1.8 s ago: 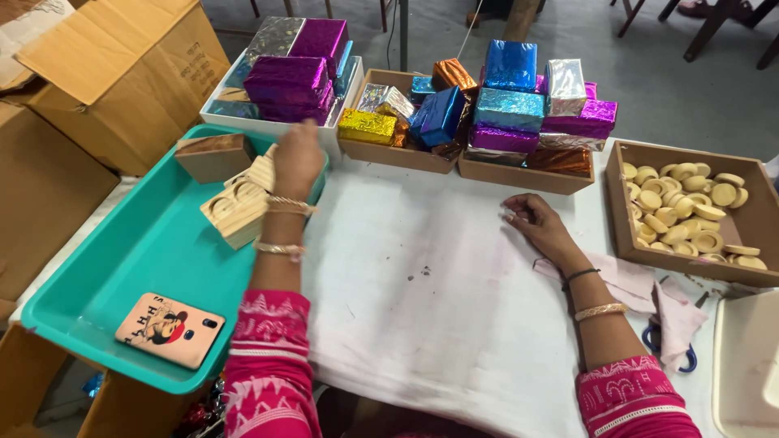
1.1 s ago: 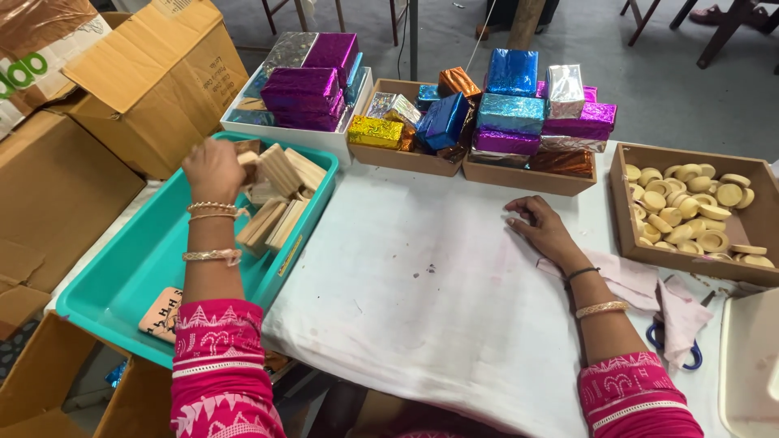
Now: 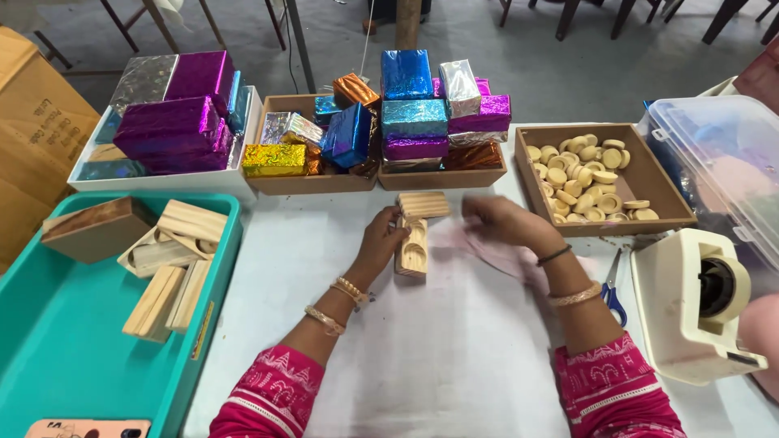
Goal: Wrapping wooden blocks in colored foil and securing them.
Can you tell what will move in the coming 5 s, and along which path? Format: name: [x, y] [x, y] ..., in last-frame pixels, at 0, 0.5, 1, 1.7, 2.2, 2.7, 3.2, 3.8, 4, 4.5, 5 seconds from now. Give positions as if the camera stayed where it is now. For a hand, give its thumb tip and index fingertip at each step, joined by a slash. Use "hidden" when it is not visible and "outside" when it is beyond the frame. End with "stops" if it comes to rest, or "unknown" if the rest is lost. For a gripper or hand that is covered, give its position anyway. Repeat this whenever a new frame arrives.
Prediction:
wooden box with swivel lid: [414, 238] [416, 239] [419, 242] [420, 235] [427, 256] [427, 257] [429, 247] [431, 244] stops
pale pink cloth: [502, 253] [421, 224] [440, 258] [431, 266] [446, 205] [455, 251] [486, 225] [515, 225] stops
left hand: [408, 229]/[403, 211] [402, 227]/[400, 214] [402, 229]/[405, 216] [405, 227]/[404, 219] [418, 237]/[418, 229] [424, 239]/[424, 228] [422, 233]/[423, 222] [420, 237]/[412, 208] [419, 235]/[411, 208] [416, 233]/[413, 213] [418, 231]/[420, 215]
right hand: [481, 241]/[481, 232] [413, 246]/[412, 225] [428, 242]/[427, 238] [416, 271]/[414, 258] [443, 215]/[433, 203] [441, 206]/[444, 214] [479, 189]/[489, 213] [527, 164]/[534, 168] [588, 173]/[602, 170] [594, 189]/[593, 181] [574, 164]/[580, 154]

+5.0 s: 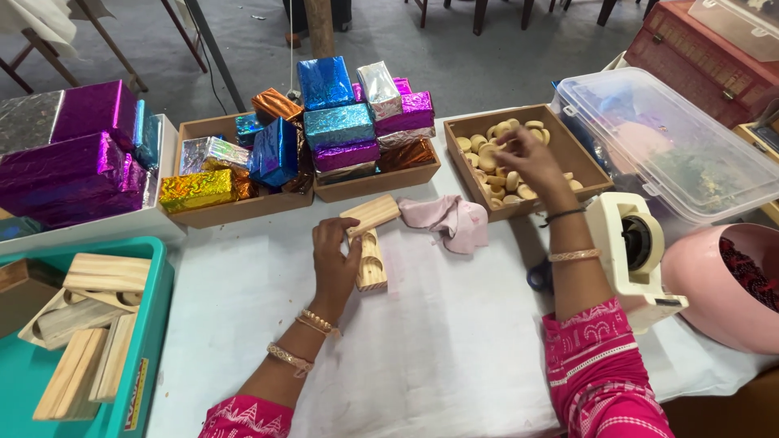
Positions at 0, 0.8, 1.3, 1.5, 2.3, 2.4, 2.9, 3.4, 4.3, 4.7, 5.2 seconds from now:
pale pink cloth: [448, 220] [432, 221] [387, 248] [401, 252] [453, 228] [453, 228] [453, 228] [453, 228] [453, 228] [453, 228] [436, 229]
small round wooden cup: [503, 147] [366, 239] hidden hidden hidden hidden hidden hidden hidden hidden hidden
small round wooden cup: hidden hidden hidden hidden hidden hidden hidden hidden [498, 143] [366, 234] [367, 238]
left hand: [358, 240]/[357, 224] [382, 245]/[371, 229] [378, 243]/[348, 213] [386, 250]/[362, 216] [356, 237]/[355, 227] [354, 238]/[355, 228] [357, 239]/[360, 232] [357, 240]/[360, 232] [361, 238]/[361, 229] [384, 247]/[365, 217] [379, 250]/[370, 223]
right hand: [494, 153]/[499, 143] [424, 234]/[420, 213] [369, 245]/[365, 237] [383, 241]/[382, 235] [426, 197]/[429, 193] [449, 164]/[451, 162] [508, 164]/[522, 166] [520, 165]/[530, 160] [485, 149]/[504, 143] [363, 234]/[371, 224] [433, 227]/[422, 210]

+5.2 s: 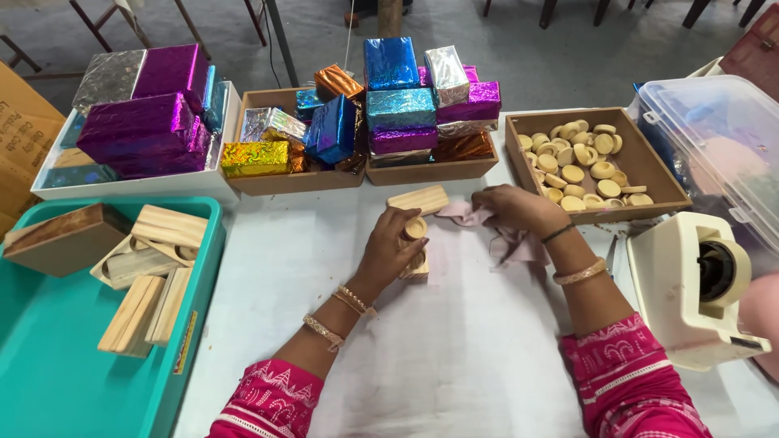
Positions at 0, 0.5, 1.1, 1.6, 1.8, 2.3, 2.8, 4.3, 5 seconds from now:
pale pink cloth: [489, 227] [398, 208] [442, 203] [453, 206] [456, 205] [399, 209] [425, 224] [407, 210] [415, 203]
small round wooden cup: [415, 227] [408, 223] [400, 217] [418, 243] [418, 246] hidden hidden hidden [405, 241]
left hand: [426, 241]/[420, 212] [414, 226]/[389, 192] [411, 225]/[391, 204] [427, 260]/[412, 243] [427, 263]/[413, 247] [415, 226]/[385, 189] [435, 248]/[417, 200] [400, 223]/[398, 221] [413, 238]/[404, 231]
right hand: [482, 224]/[473, 205] [414, 230]/[399, 214] [444, 191]/[459, 199] [451, 198]/[461, 207] [452, 196]/[459, 203] [408, 226]/[402, 219] [446, 190]/[428, 222] [410, 227]/[423, 227] [413, 227]/[424, 224]

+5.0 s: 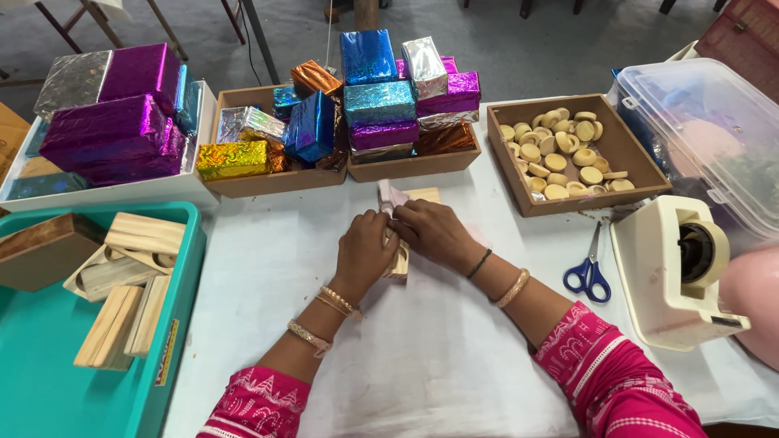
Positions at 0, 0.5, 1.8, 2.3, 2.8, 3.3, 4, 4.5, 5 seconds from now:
pale pink cloth: [392, 198] [424, 202] [458, 252] [458, 233] [452, 248] [453, 248] [408, 239] [409, 236] [407, 233]
left hand: [396, 235]/[387, 227] [396, 238]/[386, 223] [390, 236]/[385, 216] [392, 237]/[389, 220] [392, 236]/[390, 221] [400, 226]/[390, 226] [385, 212]/[389, 210] [393, 223]/[399, 217] [387, 220]/[389, 209]
right hand: [395, 223]/[406, 220] [424, 205]/[426, 194] [410, 238]/[402, 229] [406, 242]/[407, 234] [414, 246]/[406, 234] [414, 248]/[407, 233] [392, 219]/[374, 197] [399, 214]/[405, 205] [401, 222]/[386, 197]

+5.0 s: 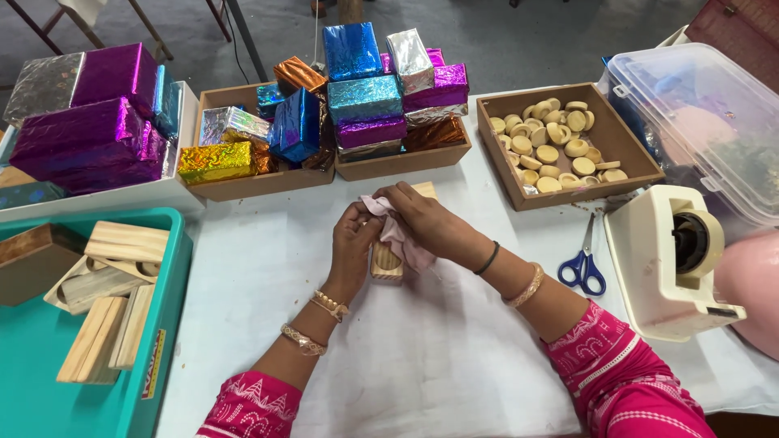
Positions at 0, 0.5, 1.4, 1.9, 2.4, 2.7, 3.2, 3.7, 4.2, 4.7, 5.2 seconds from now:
pale pink cloth: [399, 231] [405, 232] [401, 226] [400, 221] [396, 219] [401, 188] [366, 205] [365, 209] [390, 208] [377, 209] [375, 207]
small round wooden cup: hidden hidden hidden hidden [368, 204] [359, 203] hidden hidden hidden [374, 226] [372, 226]
left hand: [379, 218]/[380, 207] [395, 223]/[392, 218] [391, 223]/[385, 199] [381, 213]/[385, 195] [374, 208]/[370, 196] [353, 198]/[358, 188] [335, 201]/[375, 192] [352, 205]/[372, 192] [360, 205]/[376, 197] [370, 210]/[379, 218] [370, 210]/[379, 219]
right hand: [393, 220]/[377, 196] [394, 205]/[407, 204] [387, 204]/[389, 196] [400, 188]/[393, 185] [394, 197]/[399, 187] [411, 181]/[417, 169] [368, 247]/[357, 212] [384, 241]/[364, 208] [381, 229]/[393, 208] [387, 231]/[377, 194] [386, 218]/[383, 189]

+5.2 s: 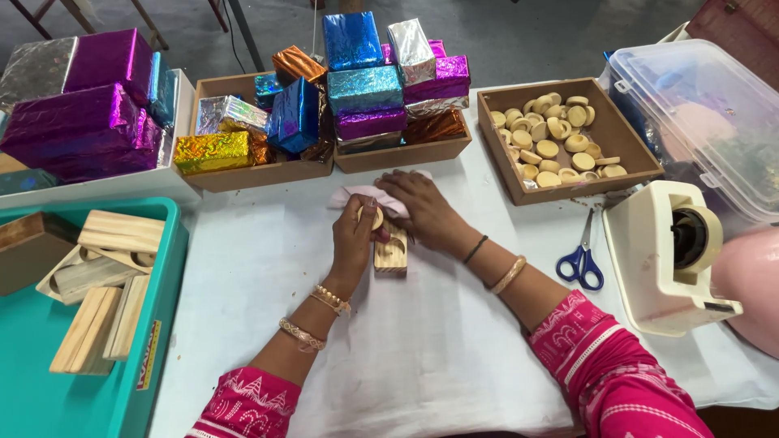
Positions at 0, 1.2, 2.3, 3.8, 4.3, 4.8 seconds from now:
wooden box with swivel lid: [391, 243] [388, 225] [392, 209] [394, 218] stops
pale pink cloth: [375, 198] [407, 224] [413, 205] [430, 208] [430, 206] [432, 200]
small round wooden cup: [372, 218] [369, 217] [371, 219] [393, 250] stops
left hand: [371, 201]/[379, 210] [361, 200]/[371, 208] [368, 202]/[377, 211] [408, 241]/[402, 234] [376, 217]/[378, 207] [385, 216]/[387, 205]
right hand: [386, 209]/[384, 180] [384, 281]/[386, 270] [408, 215]/[428, 216] [425, 193]/[437, 199] [424, 196]/[436, 199] [446, 173]/[429, 176]

